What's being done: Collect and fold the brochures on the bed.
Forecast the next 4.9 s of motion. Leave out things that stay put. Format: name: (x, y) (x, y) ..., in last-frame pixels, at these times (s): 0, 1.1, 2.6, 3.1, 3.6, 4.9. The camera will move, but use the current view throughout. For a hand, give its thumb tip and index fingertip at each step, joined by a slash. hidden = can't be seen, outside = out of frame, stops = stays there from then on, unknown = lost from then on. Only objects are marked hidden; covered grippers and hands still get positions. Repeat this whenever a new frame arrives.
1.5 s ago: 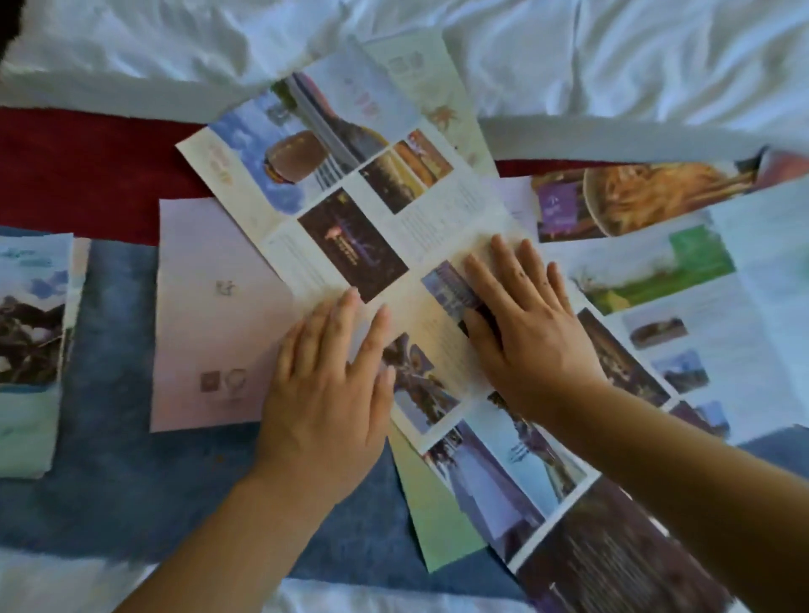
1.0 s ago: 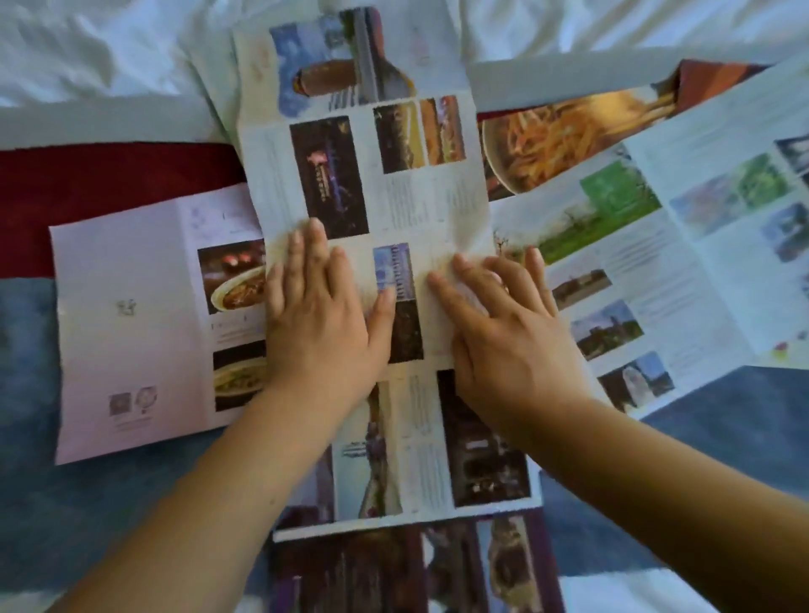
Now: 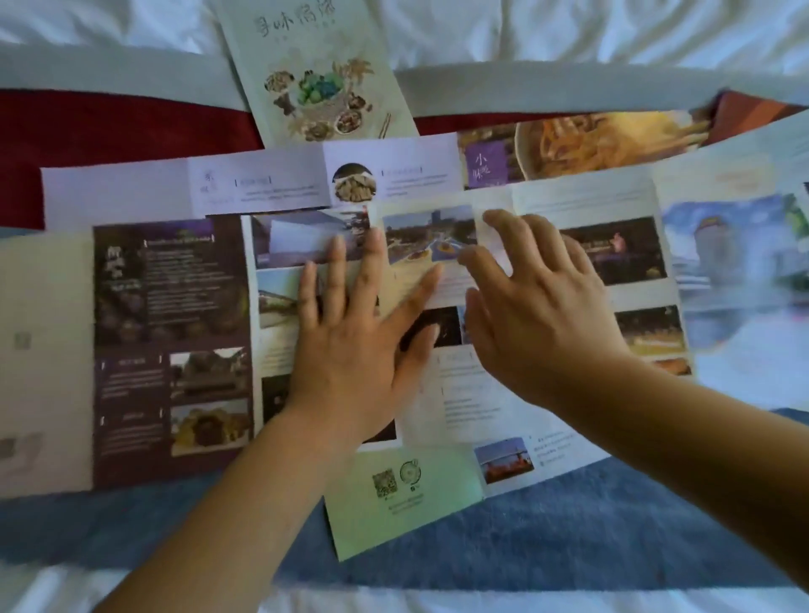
cream brochure with wine jar cover: (386, 329) (391, 326) (342, 309) (368, 309) (432, 319) (570, 359)
left hand: (430, 328)/(430, 262) (161, 335)/(124, 274) (138, 324)/(70, 249) (189, 336)/(109, 247) (219, 341)/(162, 246) (439, 351)/(398, 272)
right hand: (477, 294)/(481, 252) (218, 342)/(245, 269) (185, 323)/(205, 245) (209, 312)/(207, 240) (369, 320)/(394, 246) (515, 357)/(534, 289)

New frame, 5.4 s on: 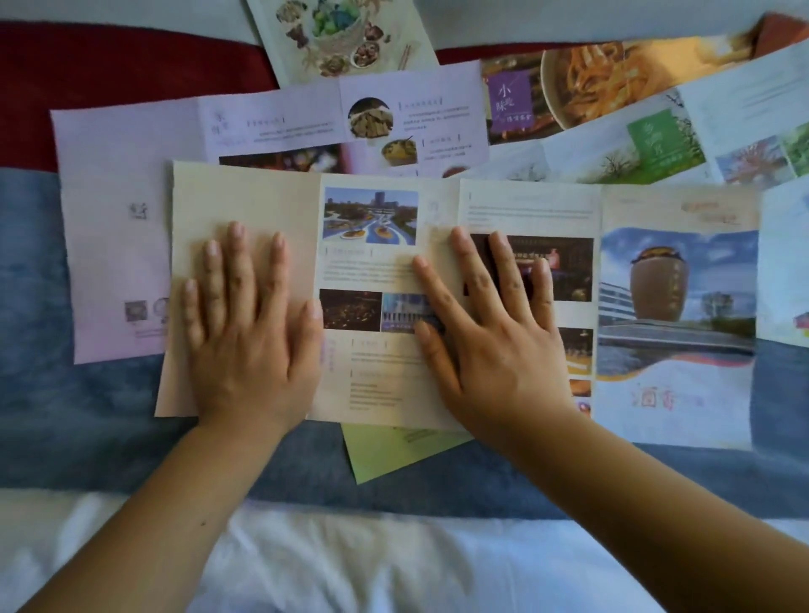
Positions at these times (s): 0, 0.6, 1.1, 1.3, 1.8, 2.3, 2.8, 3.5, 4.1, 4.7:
cream brochure with wine jar cover: (455, 303) (356, 290) (372, 287) (385, 286) (401, 283) (412, 284) (421, 282) (442, 279) (433, 280) (402, 272)
left hand: (305, 306)/(268, 237) (205, 307)/(160, 248) (249, 312)/(194, 229) (284, 319)/(229, 225) (301, 318)/(249, 229) (359, 328)/(310, 228) (395, 316)/(345, 223) (452, 299)/(389, 230) (445, 299)/(382, 228) (371, 276)/(323, 210)
right hand: (425, 323)/(428, 254) (399, 314)/(401, 246) (396, 312)/(398, 243) (386, 314)/(386, 245) (466, 283)/(477, 216) (467, 274)/(487, 205) (486, 268)/(513, 199) (486, 267)/(513, 199) (479, 271)/(506, 203) (444, 245)/(464, 176)

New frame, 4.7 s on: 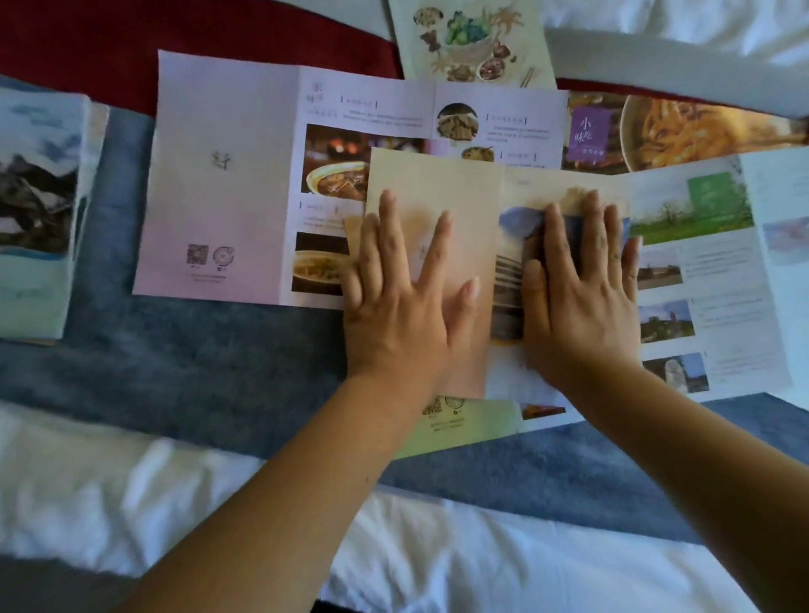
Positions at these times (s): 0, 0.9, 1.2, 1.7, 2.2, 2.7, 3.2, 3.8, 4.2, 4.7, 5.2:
cream brochure with wine jar cover: (493, 278) (448, 279) (390, 255) (282, 258) (282, 258) (250, 258) outside outside (8, 203) outside (65, 215)
left hand: (467, 277)/(431, 208) (470, 240)/(453, 210) (361, 224)/(341, 146) (253, 262)/(227, 185) (284, 274)/(250, 215) (325, 379)/(232, 297) (62, 312)/outside (5, 285)/outside (57, 297)/(24, 254) (57, 302)/(16, 246) (421, 328)/(389, 255)
right hand: (538, 259)/(564, 200) (460, 249)/(467, 185) (406, 235)/(406, 166) (300, 275)/(303, 205) (301, 273)/(303, 208) (275, 273)/(275, 202) (30, 214)/(19, 132) outside (34, 233)/(20, 162) (36, 209)/(33, 161) (416, 233)/(413, 173)

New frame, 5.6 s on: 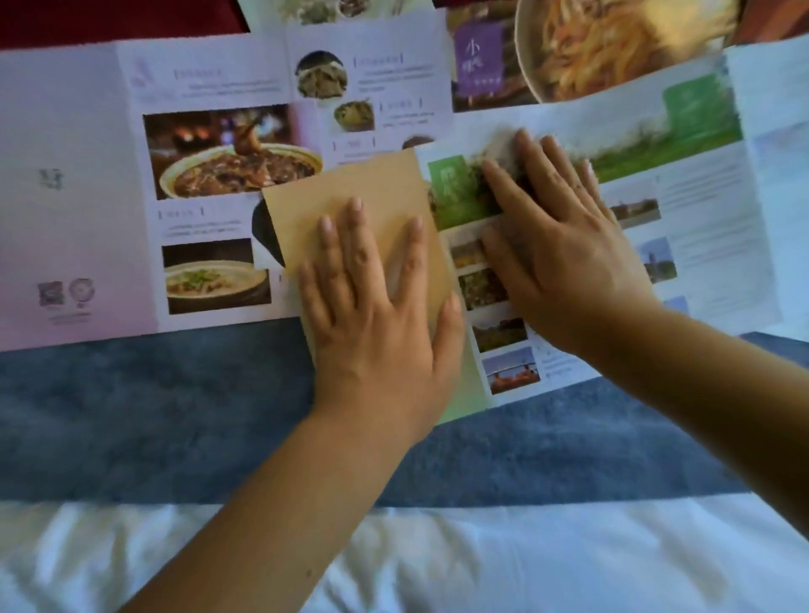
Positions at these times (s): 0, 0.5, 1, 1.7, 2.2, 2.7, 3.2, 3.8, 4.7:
green brochure with blossom cover: (740, 215) (701, 233) (499, 257) (443, 258) (466, 260) (497, 276) (491, 294) (497, 286) (567, 271)
left hand: (451, 295)/(409, 213) (411, 291)/(362, 208) (231, 316)/(179, 235) (209, 307)/(151, 226) (262, 301)/(189, 222) (269, 302)/(193, 223) (327, 321)/(248, 223) (313, 312)/(245, 216) (425, 292)/(359, 189)
right hand: (492, 223)/(499, 155) (445, 240)/(447, 175) (357, 272)/(355, 196) (343, 275)/(335, 197) (365, 265)/(356, 192) (439, 272)/(454, 189) (414, 291)/(433, 201) (361, 389)/(348, 312) (491, 266)/(504, 193)

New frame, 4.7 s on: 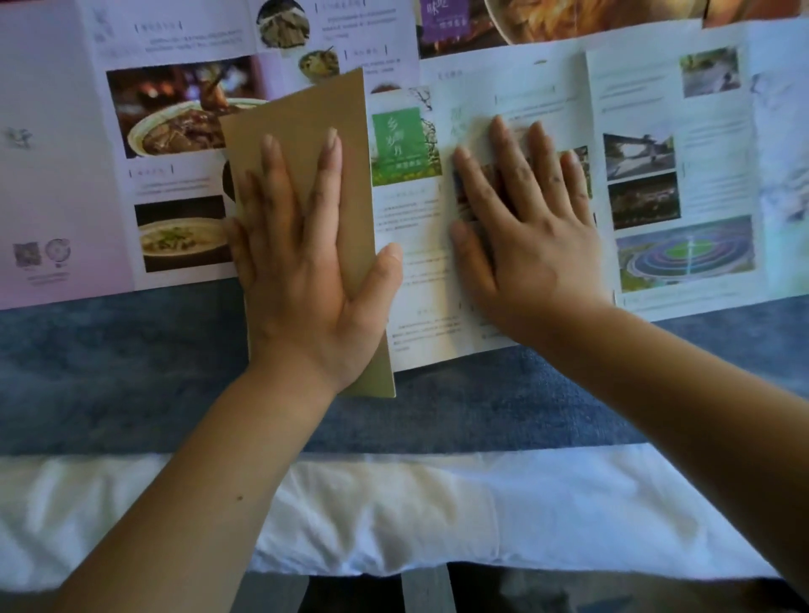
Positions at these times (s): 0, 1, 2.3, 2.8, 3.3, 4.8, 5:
green brochure with blossom cover: (531, 209) (540, 226) (423, 242) (433, 236) (432, 232) (486, 234) (477, 236)
left hand: (392, 239)/(321, 134) (413, 236)/(383, 158) (351, 256)/(277, 150) (366, 257)/(301, 159) (379, 238)/(309, 138) (491, 250)/(447, 168) (480, 252)/(438, 168)
right hand: (464, 217)/(475, 141) (461, 229)/(485, 149) (356, 264)/(363, 185) (489, 229)/(502, 146) (461, 229)/(477, 145) (545, 220)/(556, 149) (533, 222)/(547, 152)

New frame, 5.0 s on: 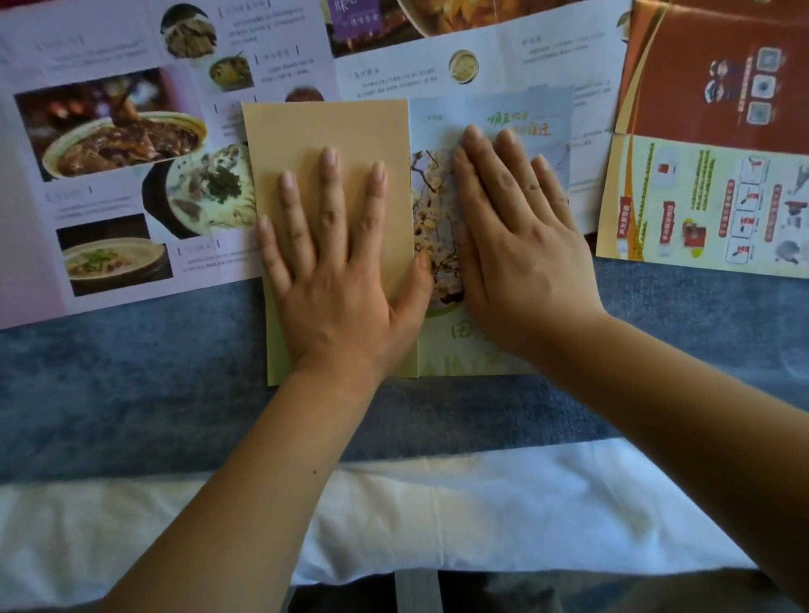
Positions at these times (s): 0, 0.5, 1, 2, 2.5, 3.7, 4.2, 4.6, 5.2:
green brochure with blossom cover: (413, 238) (276, 262) (214, 269) outside outside outside outside outside hidden
left hand: (418, 254)/(367, 171) (280, 275)/(239, 194) (260, 282)/(201, 213) outside (133, 378)/(57, 301) outside outside outside (213, 193)/(184, 123)
right hand: (468, 221)/(477, 146) (346, 244)/(345, 165) (300, 247)/(298, 177) (56, 289)/(31, 223) (56, 274)/(35, 225) outside outside outside (352, 161)/(372, 61)

